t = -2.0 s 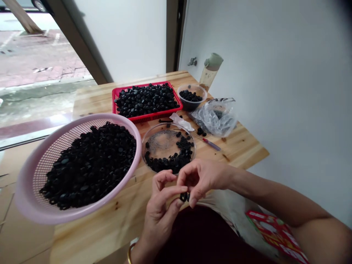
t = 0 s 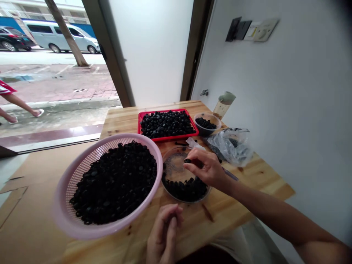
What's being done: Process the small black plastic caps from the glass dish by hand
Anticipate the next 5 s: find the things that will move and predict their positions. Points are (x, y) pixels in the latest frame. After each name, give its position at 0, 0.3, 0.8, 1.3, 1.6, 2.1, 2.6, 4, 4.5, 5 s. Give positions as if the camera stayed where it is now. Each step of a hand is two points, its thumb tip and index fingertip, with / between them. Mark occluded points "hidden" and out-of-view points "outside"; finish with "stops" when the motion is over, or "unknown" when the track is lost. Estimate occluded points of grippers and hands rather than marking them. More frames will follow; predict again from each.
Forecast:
small black plastic cap assembly: (188, 161) (164, 128) hidden hidden hidden hidden hidden hidden hidden hidden
small black plastic cap: hidden hidden hidden (198, 159) (215, 161) (222, 167) (223, 171) (212, 179) (207, 182) (204, 188)
left hand: (175, 217)/(179, 209) (177, 222)/(182, 215) (174, 211)/(183, 206) (181, 173)/(185, 172) (184, 167)/(183, 167) (187, 163)/(187, 165) (185, 161)/(186, 163) (209, 176)/(204, 175) (204, 180)/(204, 183) (199, 186)/(203, 188)
right hand: (184, 163)/(188, 164) (164, 133)/(162, 127) (192, 176)/(188, 177) (200, 163)/(193, 161) (216, 163)/(211, 159) (223, 171)/(218, 165) (225, 174)/(220, 169) (216, 183)/(211, 178) (210, 186)/(206, 180) (206, 190)/(205, 186)

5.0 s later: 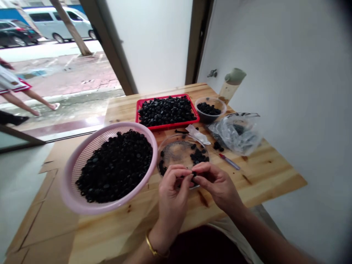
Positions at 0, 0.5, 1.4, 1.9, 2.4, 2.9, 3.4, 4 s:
small black plastic cap: (194, 176) (190, 171) (195, 186) (196, 183) (193, 182) (191, 186) (186, 188) (182, 190)
black plastic cap with loops: hidden hidden (180, 184) (187, 185) (182, 184) (181, 185) (182, 188) (180, 188)
left hand: (189, 174)/(193, 176) (125, 164)/(126, 159) (180, 186)/(184, 180) (185, 189)/(189, 184) (182, 185)/(183, 182) (181, 187)/(182, 180) (180, 190)/(182, 184) (180, 193)/(183, 189)
right hand: (195, 179)/(194, 174) (191, 173)/(191, 170) (195, 190)/(190, 183) (196, 186)/(194, 181) (194, 186)/(193, 180) (193, 188)/(190, 187) (189, 190)/(187, 190) (185, 193)/(182, 193)

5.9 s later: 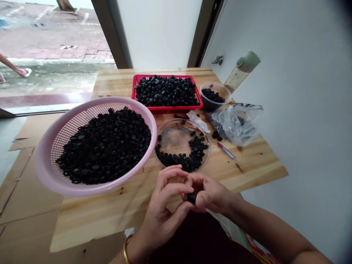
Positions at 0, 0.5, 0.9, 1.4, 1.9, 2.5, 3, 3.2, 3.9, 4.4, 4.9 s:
small black plastic cap: (191, 198) (189, 190) hidden hidden hidden hidden hidden hidden hidden hidden hidden
black plastic cap with loops: (191, 198) (189, 190) hidden hidden hidden hidden hidden hidden hidden hidden hidden
small black plastic cap: hidden hidden hidden hidden (212, 140) (218, 150) (207, 158) (204, 160) (196, 166) (197, 161) (196, 165)
left hand: (189, 202)/(194, 193) (183, 192)/(189, 178) (167, 180)/(175, 169) (176, 162)/(183, 158) (176, 142)/(176, 147) (205, 150)/(205, 152) (200, 158)/(197, 156) (195, 159)/(194, 157) (193, 169)/(194, 164) (134, 134)/(132, 133) (165, 158)/(171, 160)
right hand: (197, 210)/(188, 195) (191, 191)/(187, 187) (184, 102)/(182, 90) (191, 142)/(189, 141) (213, 140)/(210, 138) (219, 155)/(214, 147) (208, 163)/(204, 155) (206, 163)/(201, 158) (197, 165)/(194, 163) (197, 159)/(192, 159) (200, 166)/(194, 163)

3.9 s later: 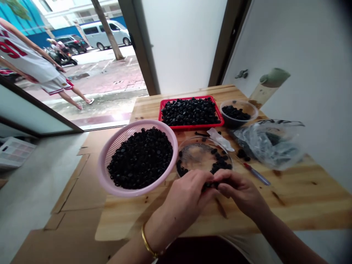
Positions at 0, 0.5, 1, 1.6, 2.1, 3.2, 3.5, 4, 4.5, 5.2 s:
small black plastic cap: (215, 185) (217, 180) (214, 184) (223, 181) (219, 178) (216, 187) (212, 190) (205, 192) (203, 193) (214, 213)
black plastic cap with loops: hidden hidden hidden (209, 182) (209, 182) (202, 187) (202, 189) (202, 190) (200, 192) (213, 212)
left hand: (212, 188)/(213, 183) (160, 148)/(158, 147) (185, 174)/(191, 176) (211, 187)/(211, 181) (209, 186)/(211, 180) (203, 190)/(202, 182) (203, 192)/(203, 184) (202, 194)/(202, 187) (200, 195)/(203, 191) (212, 215)/(219, 211)
right hand: (217, 185)/(214, 182) (217, 178)/(212, 178) (218, 185)/(212, 182) (227, 179)/(222, 178) (224, 177)/(218, 177) (219, 190)/(212, 186) (216, 194)/(208, 189) (211, 196)/(202, 191) (209, 197)/(199, 197) (218, 224)/(216, 211)

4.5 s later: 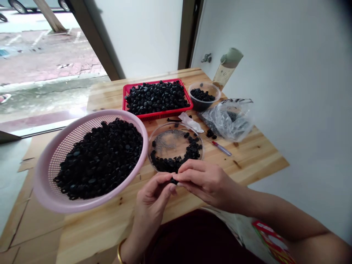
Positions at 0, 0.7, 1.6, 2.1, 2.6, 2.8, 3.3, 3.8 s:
small black plastic cap: (175, 181) (187, 197) hidden hidden hidden hidden hidden hidden
black plastic cap with loops: (173, 180) (187, 197) hidden hidden hidden hidden hidden hidden
small black plastic cap: hidden hidden hidden hidden hidden (208, 135) (213, 152) (194, 163)
left hand: (173, 183)/(176, 179) (185, 199)/(191, 194) (167, 184)/(171, 168) (169, 172)/(177, 167) (175, 142)/(177, 143) (175, 140)/(177, 144) (194, 149)/(197, 146) (188, 163)/(191, 163)
right hand: (181, 183)/(171, 186) (190, 207)/(189, 194) (164, 105)/(160, 97) (184, 134)/(185, 137) (193, 128)/(190, 127) (209, 137)/(207, 135) (213, 157)/(211, 148) (196, 168)/(192, 163)

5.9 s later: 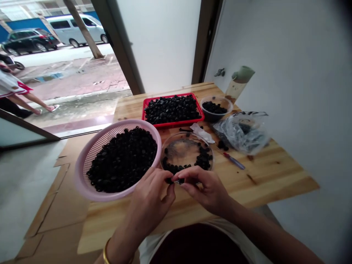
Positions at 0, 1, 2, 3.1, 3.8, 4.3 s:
small black plastic cap: (180, 181) (191, 175) (181, 183) (178, 190) stops
black plastic cap with loops: (169, 180) (181, 176) (176, 182) (175, 189) stops
left hand: (168, 181)/(174, 179) (179, 179)/(180, 173) (176, 186)/(177, 179) (174, 193)/(173, 186) stops
right hand: (181, 185)/(177, 179) (190, 178)/(188, 172) (182, 185)/(179, 185) (180, 192)/(177, 190) (178, 194)/(176, 190) (177, 195)/(175, 190)

